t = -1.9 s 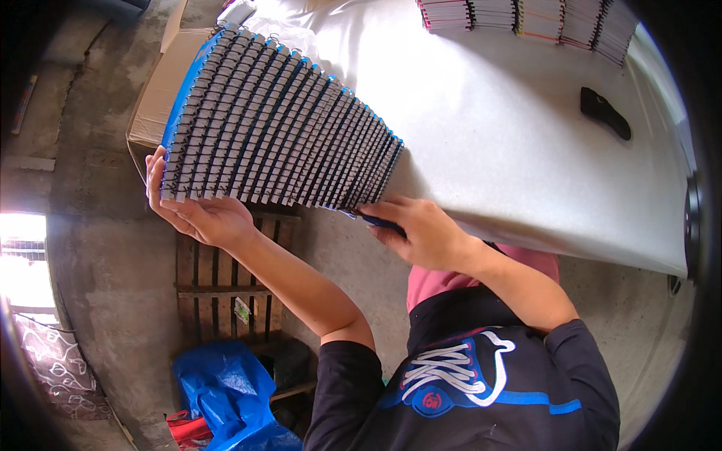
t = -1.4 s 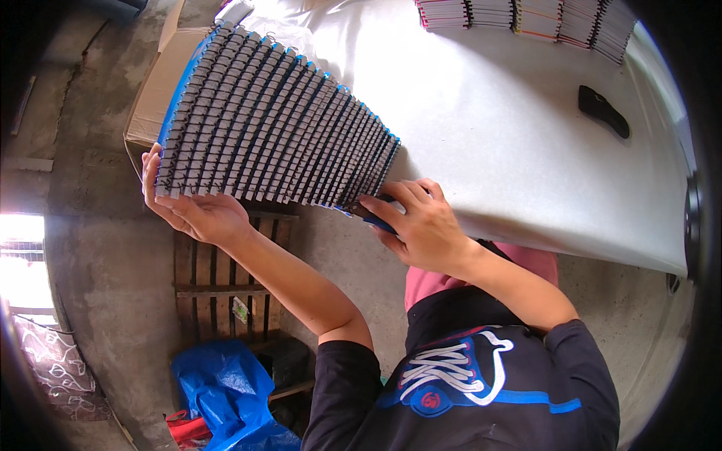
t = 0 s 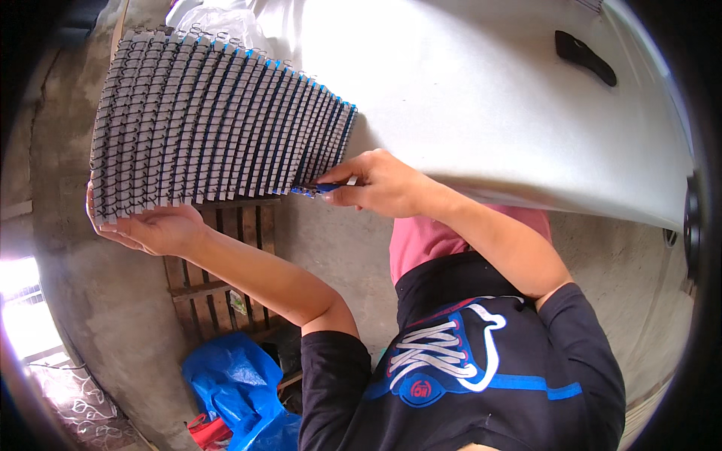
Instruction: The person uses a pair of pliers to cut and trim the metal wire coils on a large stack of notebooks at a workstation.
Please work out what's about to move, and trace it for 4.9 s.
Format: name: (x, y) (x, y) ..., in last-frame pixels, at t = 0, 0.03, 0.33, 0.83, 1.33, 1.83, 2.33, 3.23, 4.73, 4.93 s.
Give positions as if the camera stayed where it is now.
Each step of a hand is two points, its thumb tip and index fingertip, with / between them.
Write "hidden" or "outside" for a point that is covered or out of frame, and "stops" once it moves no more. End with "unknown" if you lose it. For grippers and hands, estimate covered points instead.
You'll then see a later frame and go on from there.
stack of blue spiral notebooks: (209, 124) (208, 123) (205, 120) (206, 123) (201, 121) (199, 126) (195, 131) stops
blue-handled cutting pliers: (329, 188) (332, 187) (347, 188) (342, 190) (348, 189) (349, 203) (348, 195) (349, 194) (369, 193) (362, 191)
right hand: (335, 198)/(322, 185) (335, 198)/(322, 185) (354, 209)/(333, 182) (347, 209)/(328, 188) (357, 209)/(338, 180) (343, 211)/(340, 205) (358, 209)/(340, 181) (358, 207)/(345, 180) (378, 206)/(372, 181) (372, 205)/(368, 178)

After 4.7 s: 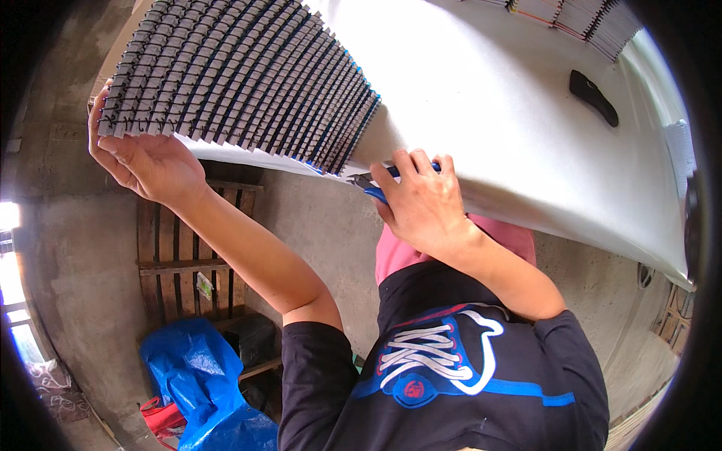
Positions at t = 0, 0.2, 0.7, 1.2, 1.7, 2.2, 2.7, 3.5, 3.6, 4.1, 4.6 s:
stack of blue spiral notebooks: (231, 77) (230, 76) (233, 85) (230, 66) (264, 80) (286, 80) (309, 64) (327, 70) (337, 68) (321, 59) (329, 55)
blue-handled cutting pliers: (377, 183) (370, 180) (367, 185) (380, 175) (538, 116) stops
left hand: (100, 151)/(98, 106) (100, 147)/(99, 102) (104, 148)/(101, 108) (105, 151)/(108, 97) (218, 108)/(243, 91) (279, 111)/(309, 106) (291, 127)/(320, 105) (312, 116)/(317, 96) (313, 117)/(317, 96) (324, 158)/(307, 141) (355, 171)/(335, 163)
right hand: (383, 198)/(381, 172) (376, 196)/(377, 169) (375, 198)/(377, 176) (382, 186)/(387, 166) (467, 132)/(486, 87) (365, 126)/(362, 121) (396, 79)/(365, 101) (380, 170)/(391, 99) (379, 167)/(383, 100) (402, 103)/(382, 80) (394, 81)/(376, 76)

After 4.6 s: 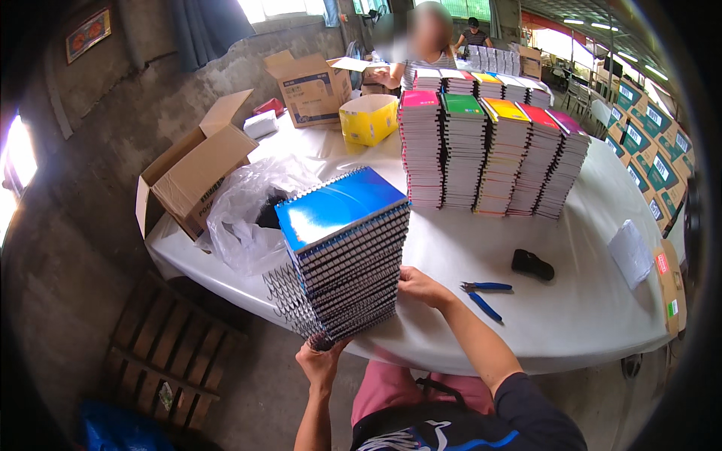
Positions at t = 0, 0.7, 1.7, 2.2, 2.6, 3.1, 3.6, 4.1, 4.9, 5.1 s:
stack of blue spiral notebooks: (343, 254) (350, 255) (342, 256) (353, 254) (348, 258) (355, 259) (333, 259) (311, 259) (319, 255) (319, 255)
left hand: (346, 340)/(333, 332) (276, 225)/(297, 206) (239, 253)/(261, 215) (240, 269)/(269, 233) (307, 290)/(296, 273) (320, 338)/(321, 303) (310, 323)/(301, 315) (296, 325)/(285, 308) (291, 355)/(274, 325) (332, 362)/(307, 335)
right hand: (383, 281)/(371, 274) (421, 187)/(368, 190) (416, 223)/(386, 204) (433, 219)/(403, 207) (388, 257)/(375, 250) (403, 333)/(394, 296) (372, 327)/(362, 302) (359, 314)/(351, 300) (455, 311)/(469, 264) (462, 319)/(476, 280)

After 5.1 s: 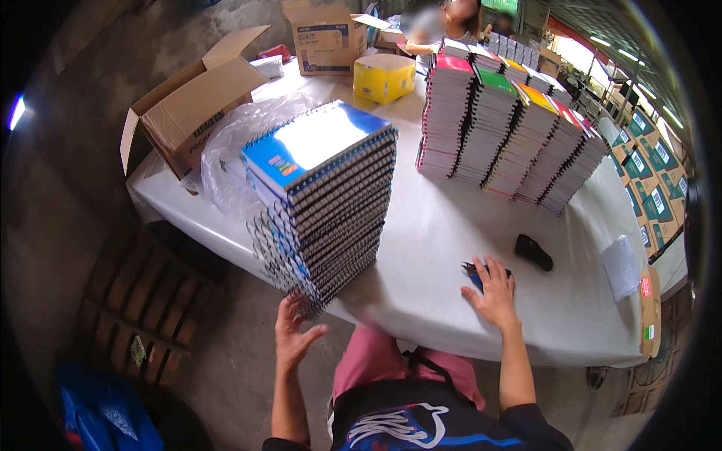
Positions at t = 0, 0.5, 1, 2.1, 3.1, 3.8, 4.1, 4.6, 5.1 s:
stack of blue spiral notebooks: (324, 203) (326, 199) (339, 192) (322, 203) (329, 198) (327, 203) (326, 202) (327, 202) (337, 204)
blue-handled cutting pliers: (476, 275) (469, 271) (377, 323) (435, 251) (448, 254) (448, 254) (448, 254) (448, 254) (437, 258)
left hand: (325, 324)/(300, 292) (322, 298)/(314, 298) (323, 297)/(321, 293) (333, 294)/(297, 276) (337, 301)/(315, 295) (330, 303)/(317, 297) (326, 301)/(314, 294) (316, 299)/(297, 288) (314, 290)/(305, 287)
right hand: (461, 294)/(479, 257) (459, 286)/(463, 270) (384, 333)/(377, 304) (407, 275)/(428, 225) (352, 283)/(357, 241) (355, 280)/(360, 240) (351, 283)/(359, 233) (355, 284)/(366, 241) (441, 275)/(449, 242)

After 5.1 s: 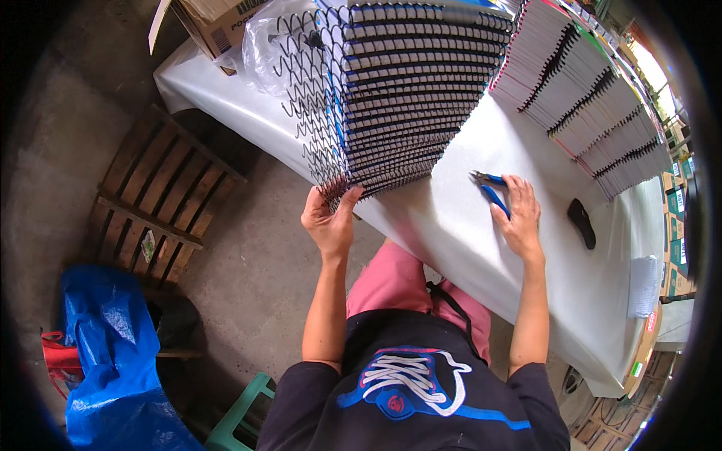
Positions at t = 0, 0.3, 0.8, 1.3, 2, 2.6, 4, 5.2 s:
blue-handled cutting pliers: (493, 189) (486, 190) (425, 237) (385, 220) (382, 220) (382, 219) (382, 218) (379, 213)
left hand: (356, 188)/(346, 183) (351, 186)/(344, 179) (348, 201)/(340, 187) (344, 198)/(345, 195) (346, 200)/(346, 195) (346, 205)/(347, 198) (334, 192)/(337, 185) (317, 198)/(327, 197)
right hand: (492, 210)/(508, 177) (485, 210)/(500, 178) (426, 248)/(428, 212) (389, 235)/(392, 206) (375, 237)/(387, 211) (376, 229)/(388, 200) (377, 226)/(382, 200) (370, 221)/(379, 193)

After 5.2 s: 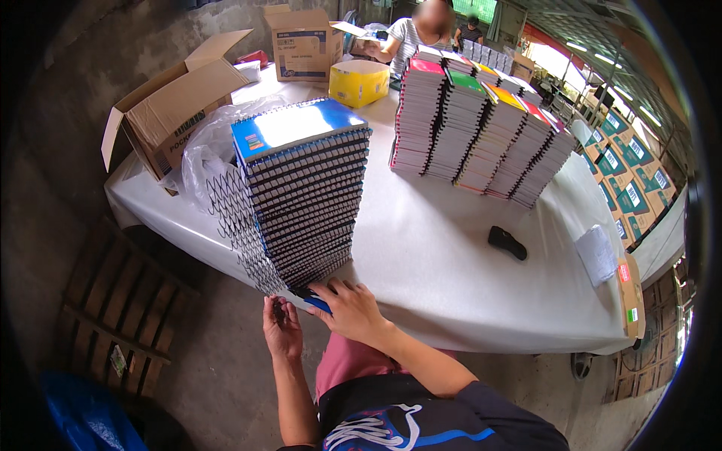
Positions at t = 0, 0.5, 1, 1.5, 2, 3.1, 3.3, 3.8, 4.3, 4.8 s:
blue-handled cutting pliers: (317, 301) (337, 300) (323, 301) (321, 299) (317, 298) stops
left hand: (264, 300)/(272, 297) (260, 292)/(267, 284) (276, 284)/(278, 280) (278, 286)/(278, 280) (280, 290)/(280, 282) (270, 280)/(275, 280) (272, 279)/(275, 276) (275, 286)/(274, 275) (269, 283)/(272, 275) (271, 285)/(268, 273)
right hand: (312, 309)/(313, 285) (334, 313)/(330, 283) (323, 309)/(320, 281) (315, 310)/(316, 286) (311, 305)/(314, 279) (306, 305)/(307, 278) (307, 303)/(306, 278) (313, 300)/(312, 271) (314, 301)/(308, 277) (312, 300)/(314, 271)

